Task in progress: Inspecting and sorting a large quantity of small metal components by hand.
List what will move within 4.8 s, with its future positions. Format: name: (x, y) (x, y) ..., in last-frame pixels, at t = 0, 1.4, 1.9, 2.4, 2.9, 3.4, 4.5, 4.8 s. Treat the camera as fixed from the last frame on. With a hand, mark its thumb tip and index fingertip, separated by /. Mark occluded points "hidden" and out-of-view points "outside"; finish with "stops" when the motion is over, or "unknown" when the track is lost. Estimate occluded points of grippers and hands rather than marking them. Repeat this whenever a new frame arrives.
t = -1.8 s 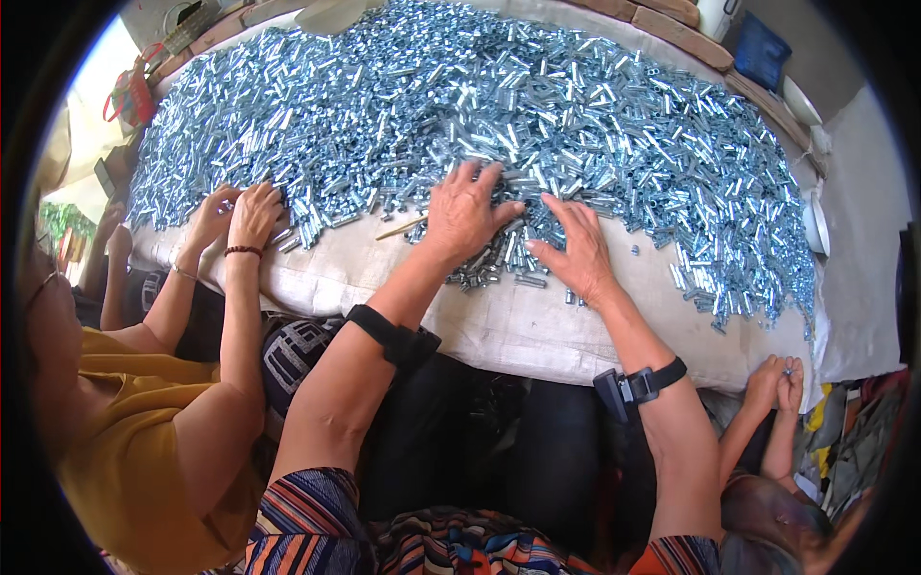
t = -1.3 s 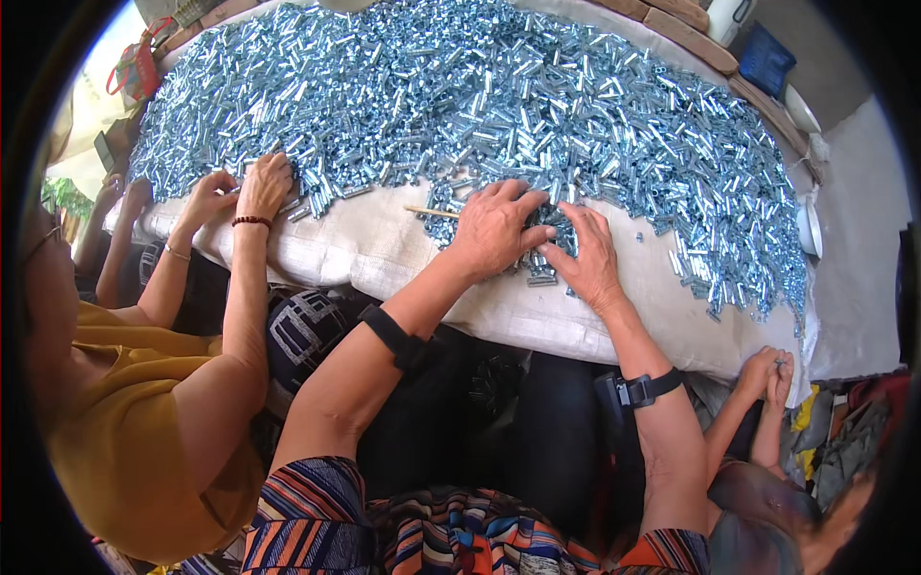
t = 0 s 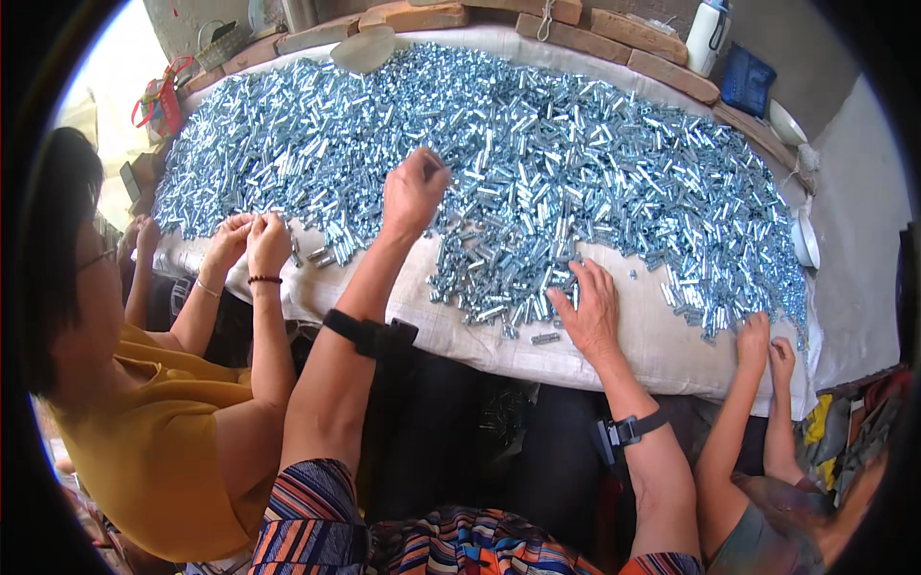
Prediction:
silver metal sleeve: hidden hidden hidden (591, 324) (542, 373) (540, 382) hidden hidden
small metal cone nut: hidden hidden (428, 292) (419, 288) (516, 367) (529, 378) hidden hidden
left hand: (446, 172)/(440, 170) (432, 284)/(425, 279) (437, 302)/(428, 287) (424, 293)/(419, 282) (508, 368)/(517, 362) (523, 381)/(530, 376) (505, 334)/(497, 324) (498, 333)/(495, 327)
right hand: (552, 293)/(577, 266) (580, 273)/(599, 259) (602, 343)/(609, 335) (592, 337)/(598, 322) (558, 380)/(550, 374) (554, 393)/(551, 385) (555, 337)/(554, 325) (555, 357)/(557, 349)

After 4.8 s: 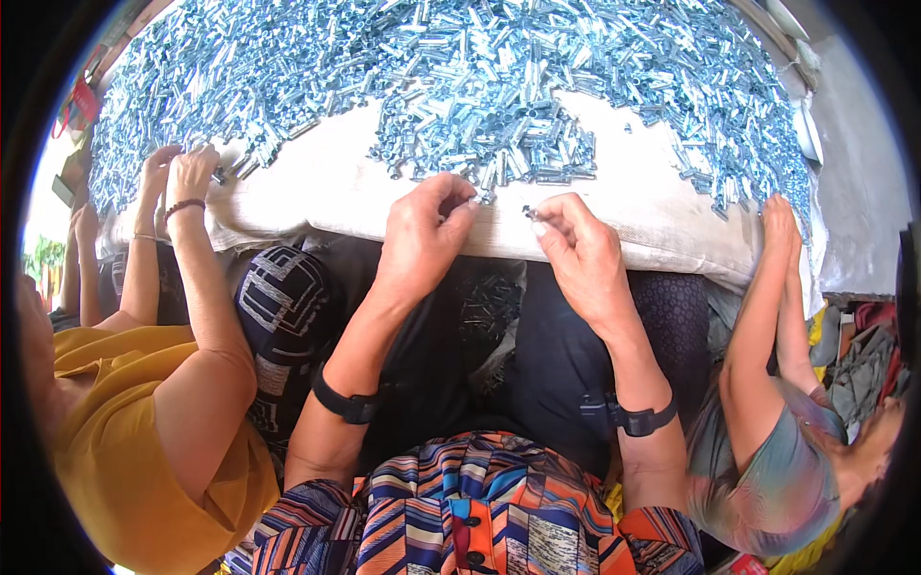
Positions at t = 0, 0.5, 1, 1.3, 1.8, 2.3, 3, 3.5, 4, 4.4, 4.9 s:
silver metal sleeve: (531, 213) (521, 244) (515, 280) (518, 335) hidden hidden hidden hidden hidden hidden hidden
small metal cone nut: (473, 201) (502, 240) (500, 278) (510, 335) hidden hidden hidden hidden hidden hidden hidden
silver metal sleeve: hidden hidden hidden hidden (454, 181) (491, 171) (491, 243) (491, 247) (500, 258) (499, 333) (483, 336)
small metal cone nut: hidden hidden hidden hidden hidden (393, 199) (466, 233) (473, 242) (488, 256) (488, 336) (470, 341)
left hand: (467, 208)/(463, 202) (500, 243)/(497, 234) (495, 285)/(494, 275) (506, 354)/(502, 332) (423, 204)/(415, 190) (413, 197)/(409, 193) (461, 241)/(473, 226) (463, 243)/(475, 232) (477, 257)/(485, 246) (481, 355)/(479, 326) (460, 329)/(462, 310)
right hand: (545, 232)/(547, 220) (530, 257)/(528, 247) (530, 283)/(527, 282) (529, 332)/(523, 335) (475, 186)/(473, 172) (498, 182)/(499, 169) (506, 253)/(499, 245) (509, 259)/(501, 249) (516, 265)/(506, 262) (518, 328)/(511, 337) (498, 334)/(492, 339)

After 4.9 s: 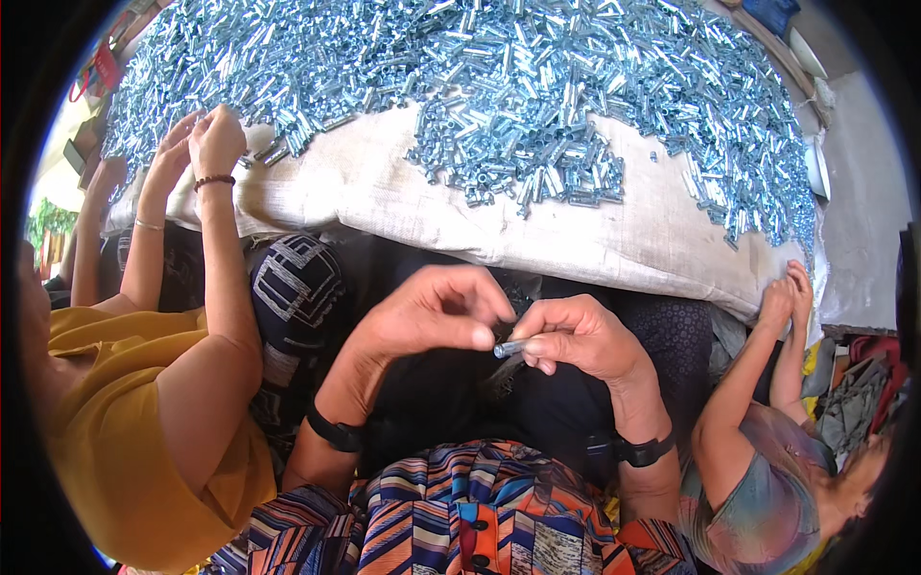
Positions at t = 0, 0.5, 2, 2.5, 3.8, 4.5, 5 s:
silver metal sleeve: hidden (555, 192) (536, 262) (532, 267) hidden hidden hidden
silver metal sleeve: hidden hidden hidden hidden (569, 209) (540, 264) hidden
small metal cone nut: hidden hidden hidden hidden (508, 203) (529, 262) hidden
left hand: (493, 339)/(494, 320) (484, 210)/(458, 201) (508, 253)/(517, 250) (510, 256)/(513, 258) (506, 211)/(497, 208) (523, 260)/(523, 257) (497, 266)/(494, 257)
right hand: (528, 346)/(520, 350) (545, 196)/(560, 188) (545, 268)/(547, 257) (539, 276)/(543, 266) (577, 222)/(581, 222) (563, 264)/(558, 265) (561, 273)/(562, 274)

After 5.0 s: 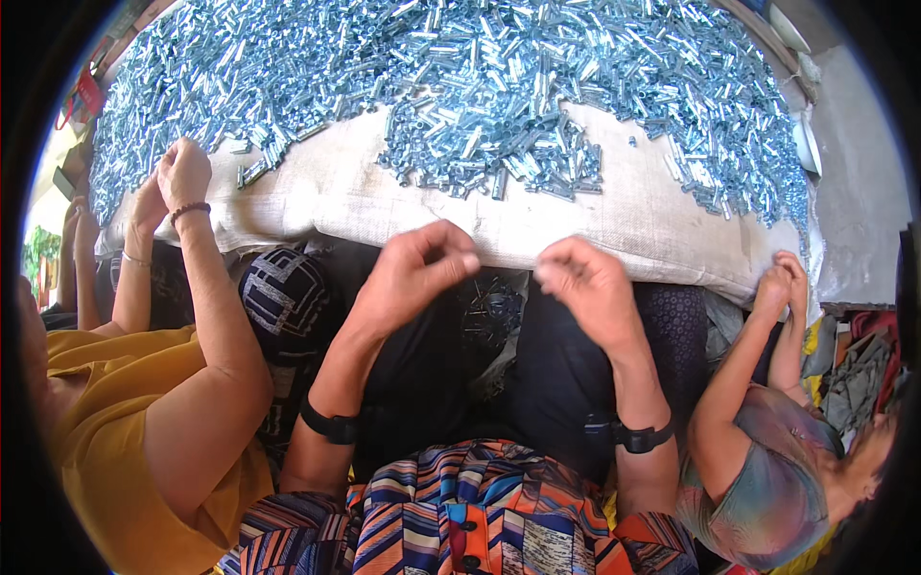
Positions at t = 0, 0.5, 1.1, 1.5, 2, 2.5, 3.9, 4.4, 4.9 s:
silver metal sleeve: hidden (542, 192) (570, 224) (550, 241) (521, 242) (526, 245) hidden hidden hidden
small metal cone nut: hidden hidden hidden (441, 203) (490, 233) (495, 235) hidden hidden hidden
bunch of small metal parts: (491, 151) (491, 151) (491, 151) (491, 151) (491, 151) (491, 151) (491, 151) (511, 146) (505, 152)
left hand: (475, 265)/(472, 256) (472, 201)/(452, 195) (468, 198)/(452, 193) (454, 205)/(447, 197) (478, 229)/(490, 226) (485, 235)/(502, 220) (414, 199)/(410, 191) (397, 196)/(387, 185) (406, 199)/(395, 191)
right hand: (542, 268)/(543, 269) (560, 198)/(562, 192) (580, 221)/(577, 211) (572, 239)/(568, 235) (546, 243)/(544, 240) (549, 246)/(550, 242) (482, 197)/(485, 169) (518, 136)/(525, 113) (571, 178)/(594, 145)

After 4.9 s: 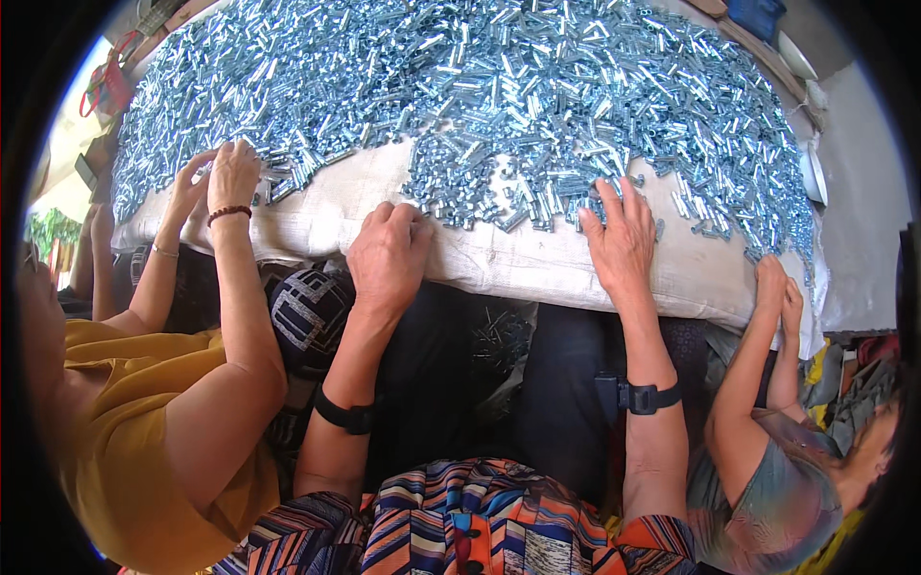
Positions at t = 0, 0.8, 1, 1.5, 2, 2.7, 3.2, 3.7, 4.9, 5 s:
silver metal sleeve: (659, 230) (659, 230) (661, 231) (667, 232) (535, 296) (532, 321) (522, 375) hidden hidden hidden
small metal cone nut: hidden hidden hidden (455, 248) (516, 296) (515, 320) (514, 380) hidden hidden hidden
left hand: (424, 228)/(413, 220) (438, 212)/(425, 202) (428, 215)/(417, 206) (456, 248)/(458, 240) (508, 297)/(512, 287) (515, 334)/(512, 326) (510, 400)/(502, 373) (461, 282)/(456, 277) (500, 275)/(506, 266) (505, 279)/(512, 269)
right hand: (579, 213)/(601, 181) (560, 241)/(583, 195) (606, 231)/(631, 200) (658, 242)/(668, 224) (558, 295)/(553, 291) (554, 321)/(550, 320) (542, 359)/(537, 364) (549, 247)/(555, 234) (543, 284)/(534, 273) (542, 286)/(535, 277)

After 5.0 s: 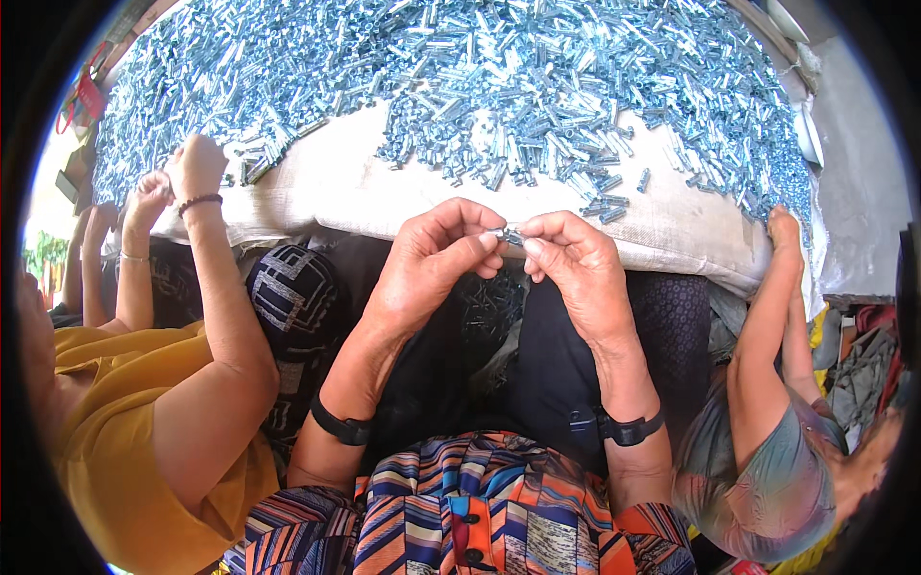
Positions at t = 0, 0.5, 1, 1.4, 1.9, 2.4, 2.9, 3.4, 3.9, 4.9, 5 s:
silver metal sleeve: (515, 237) (514, 261) (514, 298) (507, 270) (507, 308) hidden hidden hidden hidden hidden hidden
small metal cone nut: (499, 233) (503, 260) (505, 298) (497, 269) (501, 309) hidden hidden hidden hidden hidden hidden
silver metal sleeve: hidden hidden hidden hidden hidden hidden hidden (539, 219) (523, 249) (516, 300) (501, 298)
small metal cone nut: hidden hidden hidden hidden hidden hidden hidden (455, 205) (501, 241) (508, 303) (489, 291)
left hand: (490, 236)/(498, 225) (491, 254)/(496, 253) (501, 299)/(496, 291) (485, 266)/(492, 261) (498, 318)/(498, 291) (445, 238)/(440, 231) (462, 186)/(437, 183) (457, 214)/(445, 206) (493, 248)/(499, 241) (507, 311)/(501, 296) (487, 285)/(484, 274)
right hand: (531, 242)/(522, 233) (532, 257)/(522, 252) (532, 289)/(522, 290) (522, 272)/(522, 270) (525, 300)/(523, 302) (516, 245)/(519, 238) (503, 175)/(494, 172) (545, 216)/(543, 205) (528, 250)/(530, 248) (532, 297)/(525, 296) (522, 281)/(519, 272)

